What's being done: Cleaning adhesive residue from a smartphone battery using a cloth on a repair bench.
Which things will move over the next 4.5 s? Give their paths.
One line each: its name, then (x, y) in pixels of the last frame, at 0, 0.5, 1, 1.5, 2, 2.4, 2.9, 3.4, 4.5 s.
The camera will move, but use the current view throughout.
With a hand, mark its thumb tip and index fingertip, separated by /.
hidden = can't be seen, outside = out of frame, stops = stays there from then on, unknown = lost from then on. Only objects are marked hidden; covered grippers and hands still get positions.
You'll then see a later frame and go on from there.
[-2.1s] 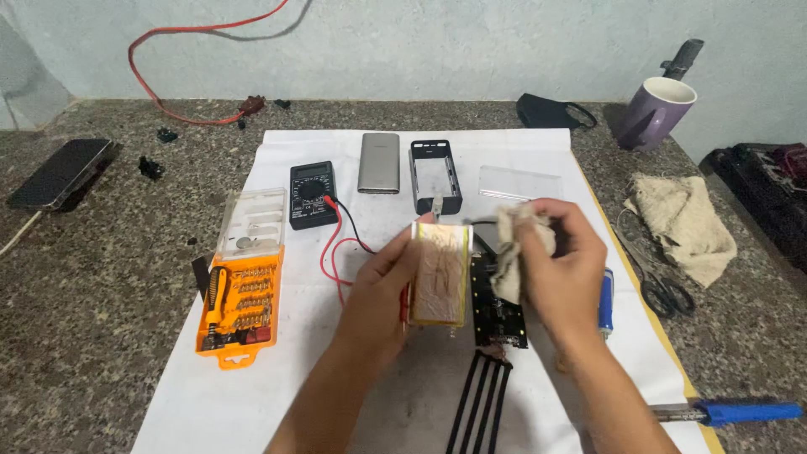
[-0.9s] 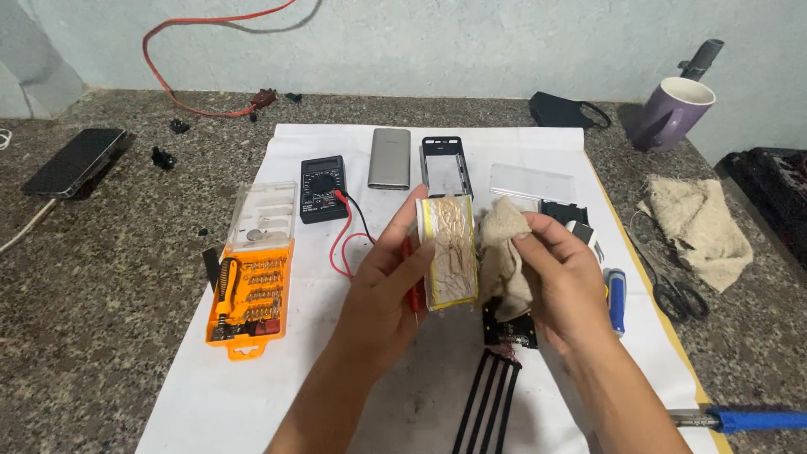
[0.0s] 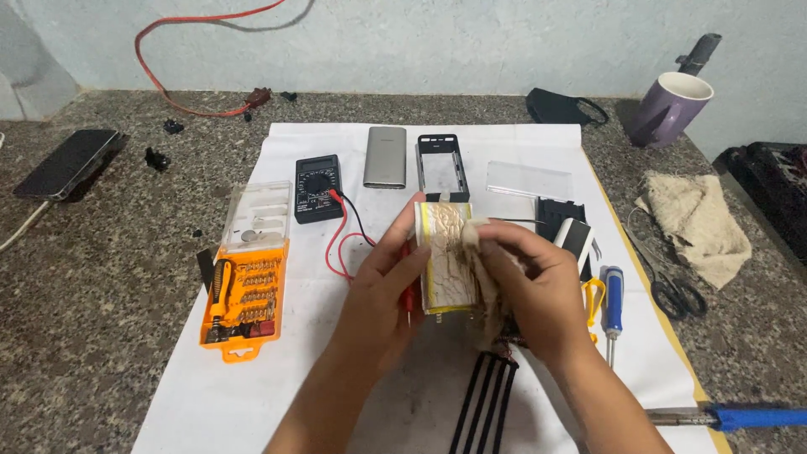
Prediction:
silver pouch battery with yellow edges: (449, 257) (441, 251) (434, 235) (436, 231) (435, 234) (446, 236) (429, 238) (437, 247) (456, 262)
small beige cleaning cloth: (488, 284) (487, 289) (452, 282) (448, 288) (446, 297) (455, 307) (458, 308) (485, 303) (489, 318)
left hand: (429, 249)/(422, 195) (428, 248)/(410, 188) (432, 252)/(406, 188) (433, 258)/(413, 194) (435, 254)/(420, 195) (445, 256)/(433, 202) (419, 244)/(392, 191) (409, 247)/(387, 192) (445, 260)/(427, 196)
right hand: (484, 244)/(474, 236) (490, 246)/(487, 239) (452, 268)/(451, 254) (451, 271)/(449, 265) (451, 267)/(449, 260) (459, 264)/(457, 255) (459, 273)/(453, 270) (499, 254)/(478, 244) (456, 278)/(458, 255)

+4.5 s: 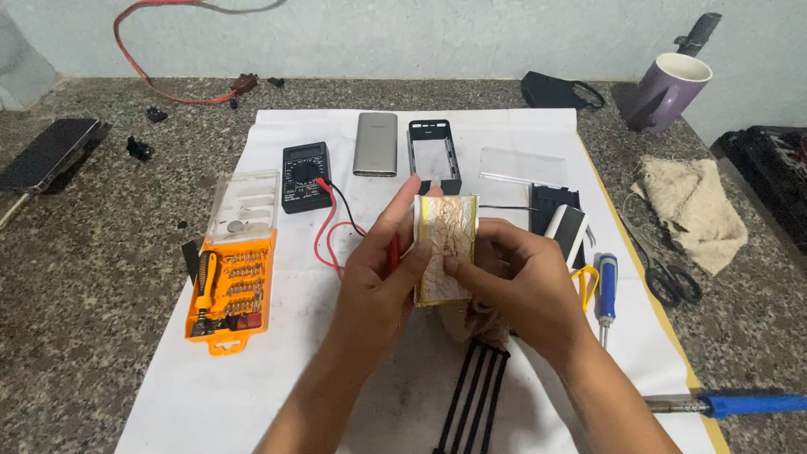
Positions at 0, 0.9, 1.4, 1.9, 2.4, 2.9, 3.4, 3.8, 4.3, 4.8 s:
silver pouch battery with yellow edges: (445, 250) (446, 247) (448, 248) (451, 247) (460, 244) (464, 242) (461, 243) stops
left hand: (432, 248)/(414, 181) (430, 245)/(411, 181) (431, 247)/(412, 183) (425, 251)/(413, 194) (450, 266)/(424, 191) (445, 263)/(420, 186) (448, 253)/(425, 184) stops
right hand: (445, 266)/(448, 242) (446, 257)/(457, 236) (446, 250)/(454, 242) (462, 243)/(468, 238) (469, 238)/(473, 236) (477, 233)/(475, 233) (477, 239)/(473, 243) (477, 238)/(470, 243) (479, 237)/(470, 242) (464, 251)/(465, 227)

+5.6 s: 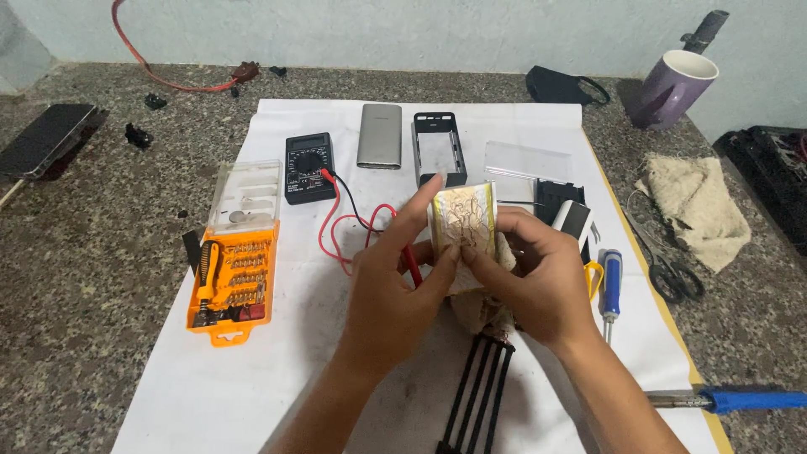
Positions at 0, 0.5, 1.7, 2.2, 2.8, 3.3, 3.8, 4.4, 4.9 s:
silver pouch battery with yellow edges: (464, 236) (465, 236) (457, 235) (445, 229) (442, 224) stops
small beige cleaning cloth: (483, 304) (482, 305) (479, 303) (484, 272) (460, 266) (461, 282) (459, 290) (462, 278) (455, 286)
left hand: (453, 250)/(442, 182) (454, 250)/(443, 183) (451, 243)/(430, 182) (436, 232)/(412, 171) (435, 237)/(417, 184) stops
right hand: (468, 250)/(470, 222) (470, 253)/(470, 222) (473, 249)/(462, 224) (479, 238)/(477, 227) (459, 248)/(458, 235) (467, 252)/(459, 246) (461, 252)/(458, 246) (463, 240)/(471, 229) (460, 252)/(459, 247)

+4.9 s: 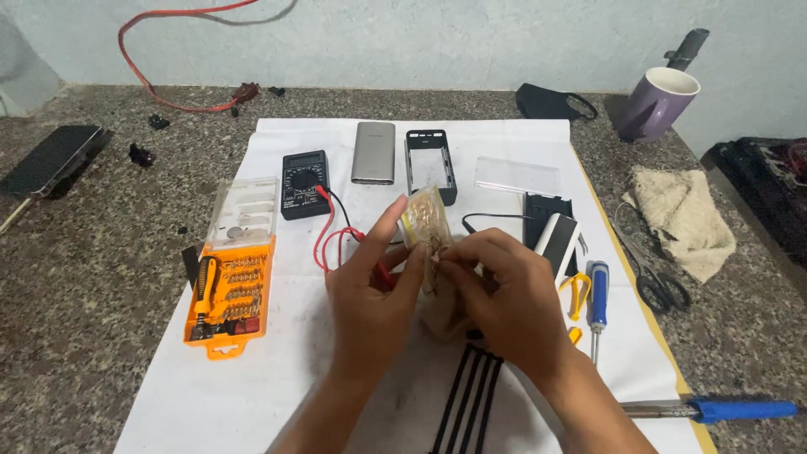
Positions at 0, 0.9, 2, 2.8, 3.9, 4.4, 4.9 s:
small beige cleaning cloth: (443, 300) (440, 306) (470, 306) (463, 309) stops
left hand: (422, 251)/(404, 201) (418, 251)/(397, 200) (422, 258)/(375, 194) (420, 256)/(379, 198) (428, 261)/(382, 194) stops
right hand: (447, 266)/(446, 261) (445, 259)/(448, 256) (479, 241)/(477, 235) (469, 248)/(467, 240) (465, 250)/(463, 241) stops

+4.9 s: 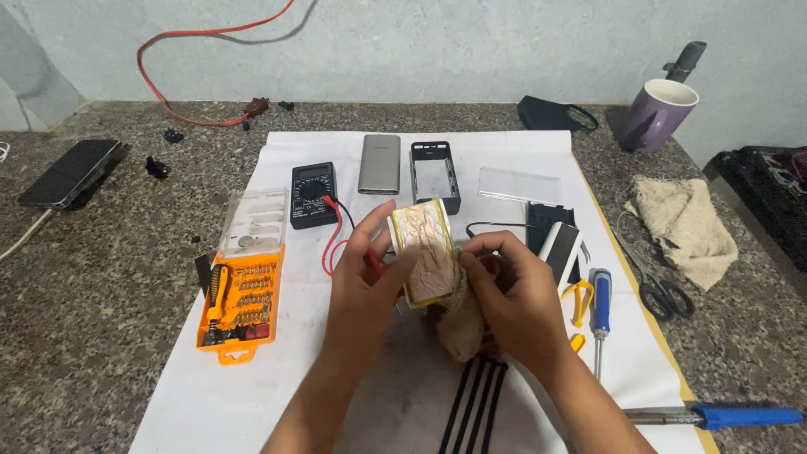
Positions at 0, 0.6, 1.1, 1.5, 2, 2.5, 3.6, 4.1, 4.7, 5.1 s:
silver pouch battery with yellow edges: (424, 252) (421, 253) (421, 258) (433, 264) (441, 270) (442, 270) (444, 291) (432, 263) (420, 243) (409, 239)
small beige cleaning cloth: (462, 318) (459, 319) (461, 310) (463, 312) (466, 298) (466, 297) (488, 309) (518, 289) (536, 290) (528, 332)
left hand: (415, 256)/(390, 203) (422, 257)/(389, 205) (397, 250)/(388, 213) (413, 256)/(405, 213) (431, 257)/(421, 210) (432, 267)/(419, 211) (433, 263)/(438, 228) (406, 245)/(399, 217) (399, 250)/(395, 229) (405, 252)/(401, 227)
right hand: (467, 259)/(464, 253) (461, 264)/(459, 256) (471, 254)/(469, 248) (463, 255)/(461, 249) (469, 257)/(463, 246) (467, 253)/(467, 243) (472, 262)/(468, 248) (523, 221)/(527, 218) (540, 225)/(540, 224) (510, 262)/(507, 249)

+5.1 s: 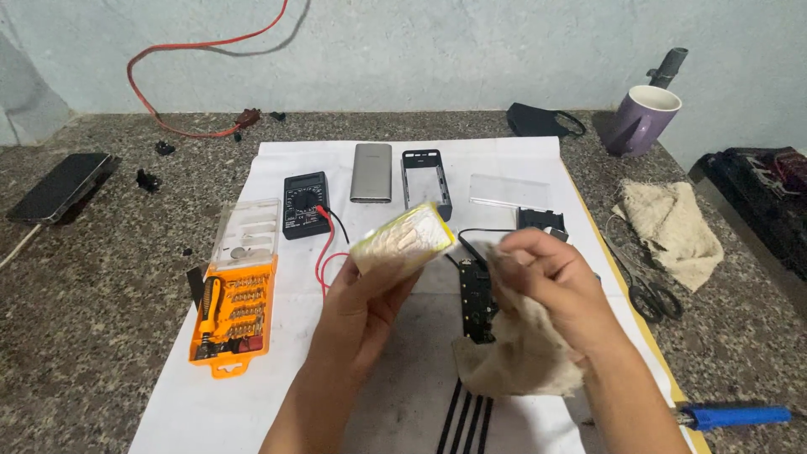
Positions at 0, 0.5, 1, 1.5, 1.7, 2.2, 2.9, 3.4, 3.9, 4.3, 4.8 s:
silver pouch battery with yellow edges: (401, 247) (421, 254) (435, 245) (436, 248) (439, 248) (427, 237) stops
small beige cleaning cloth: (520, 338) (472, 324) (454, 327) (461, 331) (461, 339) (442, 325) (444, 326) (439, 326) (438, 329) (438, 329) (446, 333)
left hand: (397, 261)/(393, 236) (413, 259)/(413, 244) (404, 253)/(411, 227) (406, 254)/(417, 227) (401, 251)/(418, 229) (389, 245)/(413, 219) (392, 249)/(413, 216) (393, 250)/(411, 214) (396, 253)/(414, 217) (401, 253)/(414, 221) (406, 258)/(418, 221)
right hand: (501, 269)/(498, 256) (458, 260)/(456, 250) (430, 278)/(425, 263) (445, 256)/(441, 243) (433, 270)/(427, 255) (419, 278)/(413, 258) (426, 276)/(419, 260) (435, 273)/(427, 261) (432, 279)/(424, 263) (433, 280)/(426, 268) (433, 275)/(432, 273)

